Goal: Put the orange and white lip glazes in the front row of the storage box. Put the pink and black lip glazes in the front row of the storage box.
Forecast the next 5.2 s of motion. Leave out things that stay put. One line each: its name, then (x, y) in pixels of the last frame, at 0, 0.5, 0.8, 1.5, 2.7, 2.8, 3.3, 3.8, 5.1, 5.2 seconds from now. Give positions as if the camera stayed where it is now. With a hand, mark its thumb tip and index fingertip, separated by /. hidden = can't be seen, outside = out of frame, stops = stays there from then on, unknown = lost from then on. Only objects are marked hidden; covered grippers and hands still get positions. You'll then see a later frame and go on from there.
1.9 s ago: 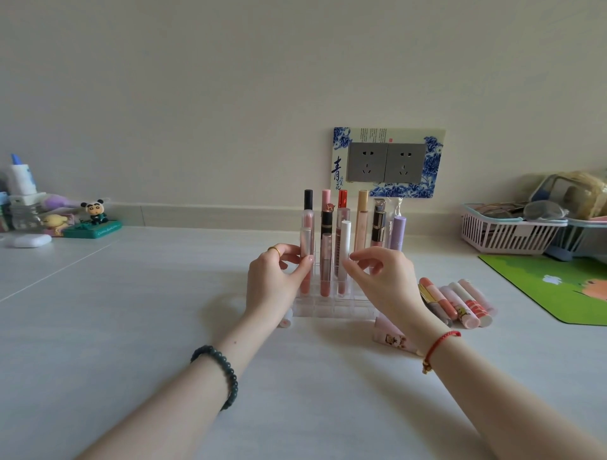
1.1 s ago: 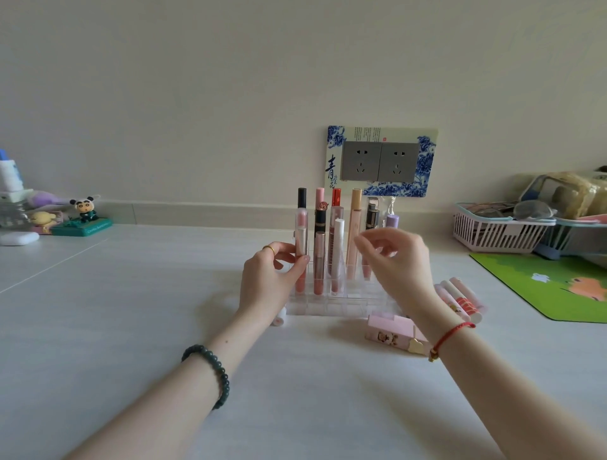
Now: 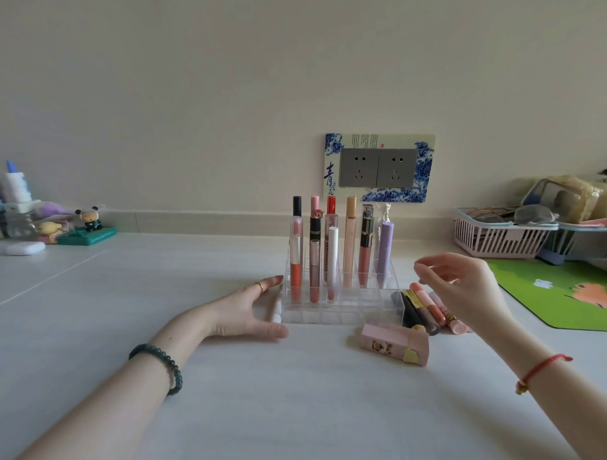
white lip glaze tube: (277, 311) (250, 266) (273, 237) (361, 241) (354, 265) (353, 269) stops
left hand: (289, 336)/(281, 273) (249, 267)/(264, 242) (238, 216)/(315, 232) (325, 243)/(337, 238) (350, 268)/(352, 241) (348, 272)/(352, 245) (344, 275)/(349, 248) (334, 260)/(336, 237) (292, 285)/(279, 266) (292, 285)/(280, 266)
right hand: (415, 266)/(414, 265) (396, 267)/(394, 259) (336, 262)/(336, 227) (355, 247)/(353, 218) (349, 261)/(350, 244) (348, 265)/(349, 246) (347, 271)/(350, 251) (411, 231)/(415, 213) (411, 282)/(434, 286) (413, 281)/(435, 287)

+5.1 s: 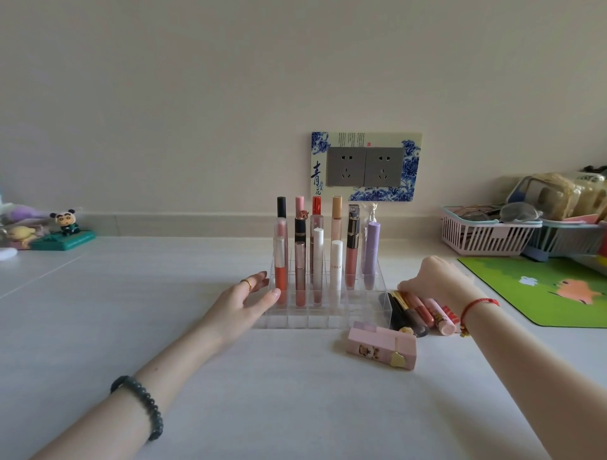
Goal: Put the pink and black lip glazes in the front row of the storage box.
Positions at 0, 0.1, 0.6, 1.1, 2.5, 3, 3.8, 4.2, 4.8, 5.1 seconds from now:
coral pink lip glaze: (418, 306) (419, 307) (412, 241) (360, 259) (354, 275) stops
black lip glaze: (396, 314) (396, 314) (396, 314) (396, 314) (396, 314) (396, 314) (396, 314) (397, 312) (416, 272) (398, 256)
left hand: (277, 289)/(265, 269) (277, 289)/(265, 269) (282, 294)/(267, 271) (285, 298)/(272, 274) (286, 300)/(275, 275) (288, 300)/(278, 277) (289, 299)/(271, 275) (288, 300)/(271, 277) (291, 300)/(278, 277) (286, 301)/(280, 277)
right hand: (399, 282)/(422, 286) (401, 281)/(423, 287) (415, 210)/(413, 216) (366, 235)/(366, 232) (352, 253)/(357, 252) (384, 234)/(387, 225) (395, 313)/(398, 315) (393, 312)/(398, 306) (421, 259)/(423, 247) (406, 243)/(409, 226)

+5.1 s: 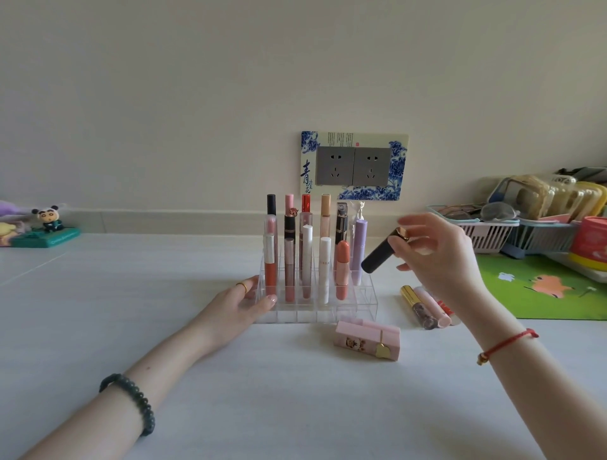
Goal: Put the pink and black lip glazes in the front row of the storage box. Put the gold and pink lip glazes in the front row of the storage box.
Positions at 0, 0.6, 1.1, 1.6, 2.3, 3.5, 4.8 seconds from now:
black lip glaze: (383, 251) (401, 226) (366, 261) (362, 276) stops
gold-capped lip glaze: (418, 307) (418, 307) (418, 307) (418, 307) (418, 307) (386, 246) (269, 286)
left hand: (276, 296)/(269, 274) (277, 298)/(267, 274) (276, 296)/(267, 273) (276, 296)/(263, 274) (277, 295)/(266, 273) (277, 301)/(266, 276) (275, 309)/(269, 276)
right hand: (391, 239)/(394, 223) (404, 234)/(388, 229) (361, 266)/(362, 255) (355, 268)/(365, 266) (389, 255)/(394, 249) (382, 236)/(382, 246) (257, 283)/(271, 278)

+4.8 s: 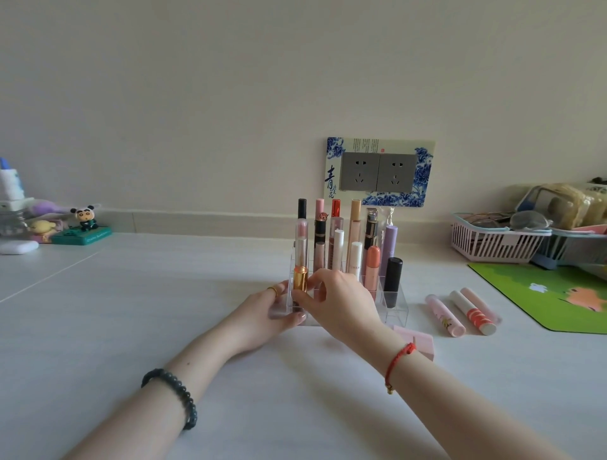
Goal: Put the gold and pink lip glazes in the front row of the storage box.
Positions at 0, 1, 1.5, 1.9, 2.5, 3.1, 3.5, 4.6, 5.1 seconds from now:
pink lip glaze with gold print: (445, 316) (443, 310) (436, 259) (363, 266) (319, 290) (320, 296) stops
right hand: (289, 285)/(301, 281) (438, 293)/(450, 301) (431, 252)/(438, 233) (359, 263)/(364, 239) (313, 280)/(319, 263) (313, 279)/(318, 268) (310, 281)/(316, 269) (452, 285)/(452, 275) (467, 305)/(467, 300)

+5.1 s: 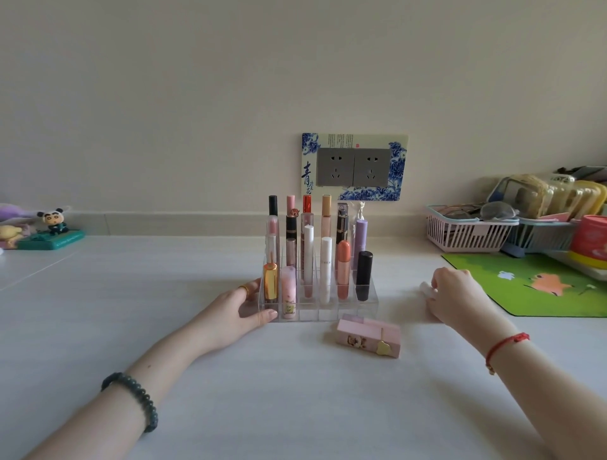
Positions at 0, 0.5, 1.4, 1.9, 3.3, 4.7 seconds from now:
white lip glaze with red stripes: (430, 293) (416, 264) (307, 283) (309, 290) stops
frosted pink square lip glaze: (372, 322) (372, 322) (372, 322) (372, 322) (372, 322) (339, 269)
right hand: (437, 295)/(437, 290) (413, 262)/(415, 247) (304, 278)/(307, 269) (306, 277)/(307, 282) (366, 314)/(373, 315) (332, 276)/(335, 269)

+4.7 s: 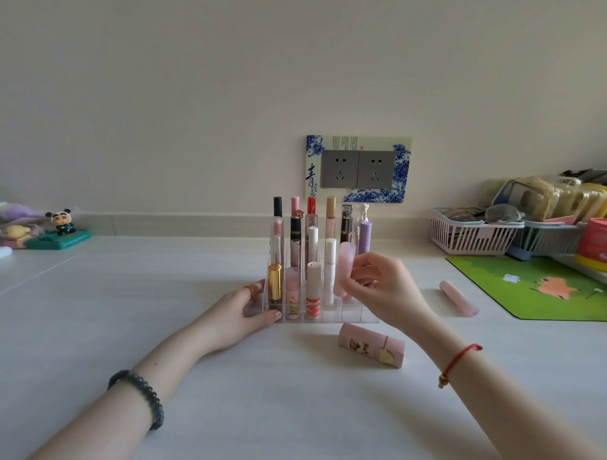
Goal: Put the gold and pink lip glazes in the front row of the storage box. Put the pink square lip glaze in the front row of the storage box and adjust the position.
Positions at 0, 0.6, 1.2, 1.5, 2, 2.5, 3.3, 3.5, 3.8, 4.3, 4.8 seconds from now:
frosted pink square lip glaze: (343, 269) (332, 285) (331, 294) stops
pale pink lip glaze: (459, 299) (459, 299) (459, 299) (459, 299) (459, 299) (448, 289) (384, 244) (372, 257) (360, 276) (352, 294) (352, 294)
right hand: (337, 277)/(339, 270) (327, 286)/(330, 283) (326, 292)/(334, 291) (324, 290)/(333, 290) (327, 285)/(337, 283) (449, 286)/(459, 296) (382, 246)/(399, 225) (370, 256)/(382, 235) (357, 266)/(361, 253) (349, 284)/(350, 268) (352, 278)/(369, 263)

